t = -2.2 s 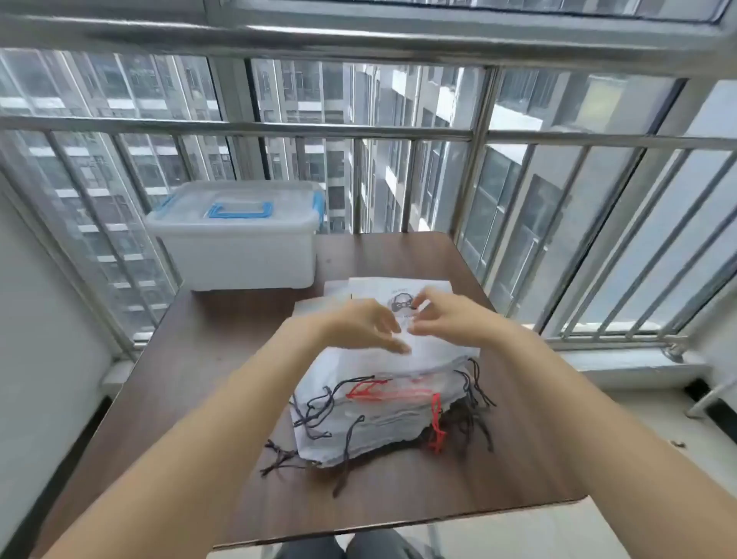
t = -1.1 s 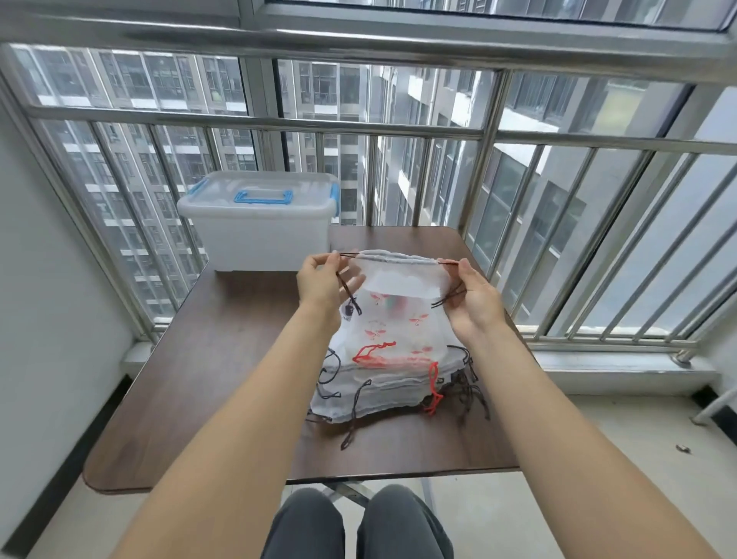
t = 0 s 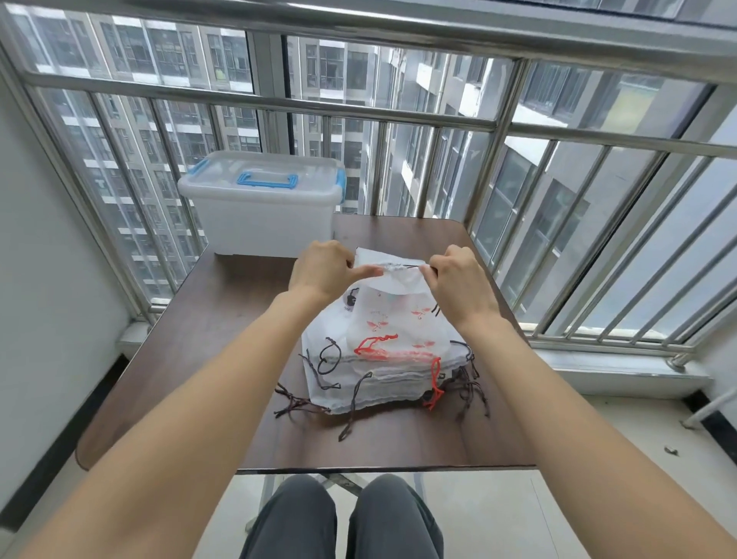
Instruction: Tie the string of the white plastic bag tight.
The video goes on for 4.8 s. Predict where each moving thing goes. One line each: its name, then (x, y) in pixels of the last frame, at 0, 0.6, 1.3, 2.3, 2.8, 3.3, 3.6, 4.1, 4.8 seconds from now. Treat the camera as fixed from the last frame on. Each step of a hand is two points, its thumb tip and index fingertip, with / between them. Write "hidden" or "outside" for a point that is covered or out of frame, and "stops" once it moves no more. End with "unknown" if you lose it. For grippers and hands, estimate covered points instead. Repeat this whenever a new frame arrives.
white plastic bag with dark drawstring: (394, 280) (388, 278) (390, 283) (394, 287) (393, 291) (387, 287) (379, 286) (373, 281) (381, 283)
left hand: (384, 266)/(337, 278) (355, 255)/(333, 279) (391, 250)/(406, 248) (376, 276)/(403, 266) (381, 274)/(369, 281) (377, 246)/(378, 267) (343, 256)/(346, 272) (345, 248)/(342, 260) (353, 245)/(370, 249)
right hand: (425, 257)/(435, 273) (432, 270)/(435, 294) (396, 267)/(390, 280) (403, 285)/(407, 288) (411, 278)/(413, 289) (412, 275)/(413, 287) (423, 274)/(424, 288) (422, 256)/(414, 259) (421, 254)/(414, 253)

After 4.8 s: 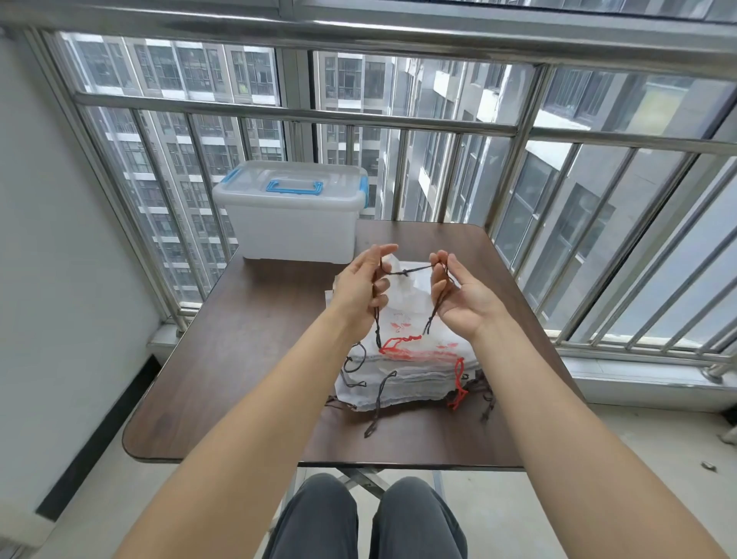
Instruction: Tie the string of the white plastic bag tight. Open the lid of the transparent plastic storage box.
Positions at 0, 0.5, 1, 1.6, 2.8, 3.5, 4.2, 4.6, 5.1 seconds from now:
white plastic bag with dark drawstring: (405, 284) (410, 300) (408, 301) (406, 297) (403, 293) (409, 283) (410, 280) (405, 295) (392, 303)
left hand: (378, 247)/(395, 251) (402, 267)/(424, 242) (412, 270)/(400, 265) (406, 268)/(398, 262) (410, 261)/(420, 266) (365, 251)/(374, 257) (363, 250)/(368, 254) (384, 271)/(391, 274) (328, 193)/(330, 182)
right hand: (444, 256)/(438, 255) (420, 260)/(418, 249) (415, 276)/(406, 276) (419, 254)/(409, 256) (420, 260)/(425, 271) (444, 258)/(445, 265) (450, 257)/(451, 263) (428, 284)/(426, 278) (372, 202)/(378, 204)

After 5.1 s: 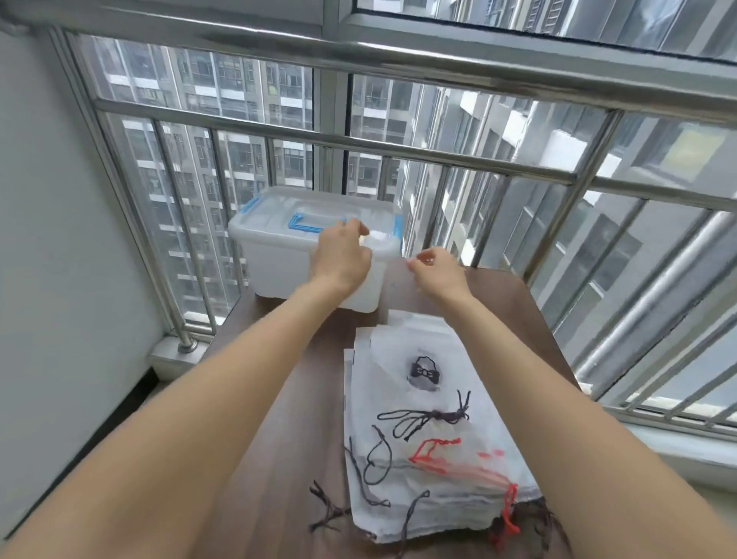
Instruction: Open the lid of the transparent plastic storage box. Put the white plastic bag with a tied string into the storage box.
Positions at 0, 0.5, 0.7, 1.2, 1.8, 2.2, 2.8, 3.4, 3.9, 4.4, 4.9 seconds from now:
transparent box lid with blue handle: (317, 221) (317, 221) (317, 221) (317, 221) (317, 221) (322, 225) (349, 184) (551, 197) (508, 275) (493, 288) (497, 292)
left hand: (360, 242)/(362, 227) (371, 235)/(368, 228) (363, 231)/(364, 226) (250, 206)/(239, 213) (244, 198)/(241, 193) (329, 255)/(351, 220) (329, 213)/(350, 195) (584, 143)/(577, 152) (465, 234)/(457, 230) (435, 267)/(441, 268) (392, 335)/(389, 330)
right hand: (410, 256)/(415, 256) (390, 230)/(395, 237) (403, 223)/(405, 240) (384, 228)/(394, 223) (382, 225)/(402, 219) (388, 198)/(386, 240) (410, 184)/(405, 182) (592, 153)/(578, 161) (478, 244)/(467, 244) (461, 282)/(454, 275) (472, 344)/(483, 344)

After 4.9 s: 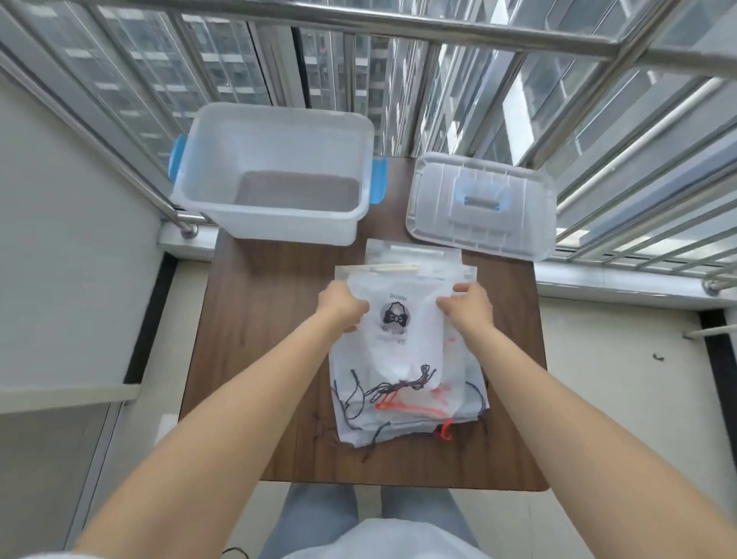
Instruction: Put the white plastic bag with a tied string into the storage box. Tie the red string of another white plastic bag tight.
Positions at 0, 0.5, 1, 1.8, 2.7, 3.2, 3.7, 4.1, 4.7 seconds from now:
white plastic bag with dark drawstring: (398, 325) (456, 244) (324, 145) (283, 175) (292, 199) (290, 189) (290, 189) hidden hidden
white plastic bag with red drawstring: (435, 383) (435, 383) (435, 383) (435, 383) (435, 383) (435, 383) (435, 383) (414, 363) (410, 393)
left hand: (364, 304)/(359, 306) (429, 155)/(445, 194) (260, 131)/(274, 126) (234, 166)/(243, 163) (248, 197)/(265, 193) (272, 151)/(287, 147) (376, 300)/(391, 290) (413, 395)/(413, 343) (391, 379)/(391, 364)
right hand: (441, 300)/(454, 291) (464, 270)/(469, 216) (372, 142)/(359, 146) (324, 146)/(303, 122) (337, 193)/(335, 196) (325, 147)/(313, 138) (418, 312)/(409, 291) (413, 352)/(420, 344) (440, 383)/(438, 368)

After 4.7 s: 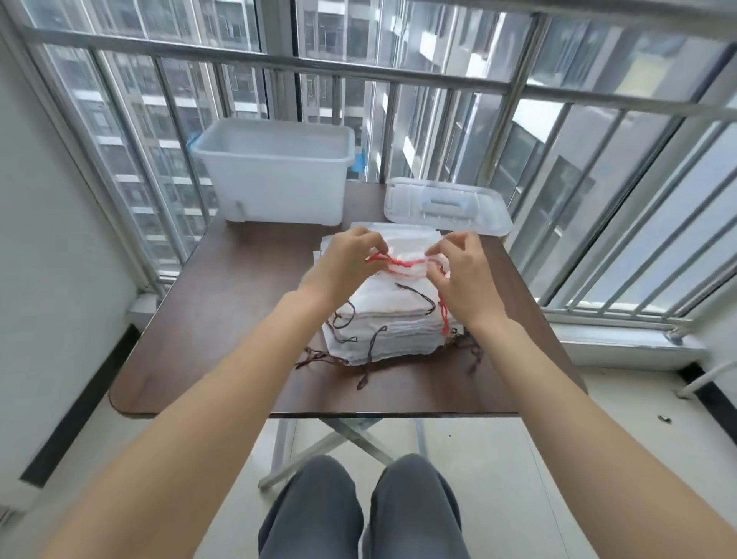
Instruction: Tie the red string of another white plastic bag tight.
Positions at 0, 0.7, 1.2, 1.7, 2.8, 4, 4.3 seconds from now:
white plastic bag with red drawstring: (407, 258) (389, 252) (405, 242) (398, 242) (386, 262) (372, 279) (379, 276)
left hand: (385, 260)/(384, 251) (315, 255)/(322, 261) (343, 226)/(354, 235) (318, 223)/(315, 226) (372, 242)/(388, 225) (374, 251)/(364, 224) (358, 253)/(381, 235)
right hand: (435, 264)/(431, 255) (421, 254)/(436, 239) (437, 256)/(434, 260) (454, 238)/(451, 229) (424, 227)/(399, 226) (388, 266)/(381, 261) (400, 235)/(399, 224)

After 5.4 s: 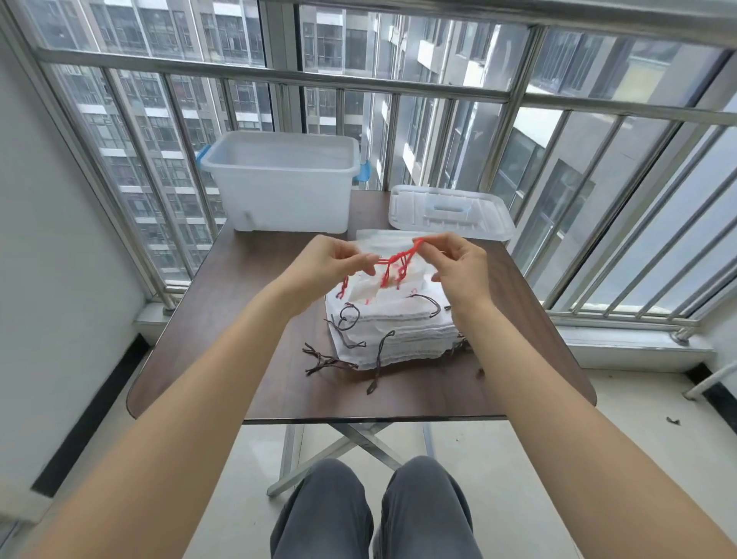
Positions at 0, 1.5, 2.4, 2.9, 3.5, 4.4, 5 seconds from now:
left hand: (381, 254)/(376, 275) (362, 241)/(367, 262) (393, 259)/(412, 240) (398, 259)/(421, 242) (395, 260)/(395, 257) (383, 243)/(403, 241) (351, 238)/(359, 235)
right hand: (416, 243)/(418, 243) (418, 269)/(423, 278) (416, 243)/(405, 246) (404, 257)/(395, 262) (410, 253)/(402, 256) (395, 240)/(411, 244) (419, 233)/(427, 241)

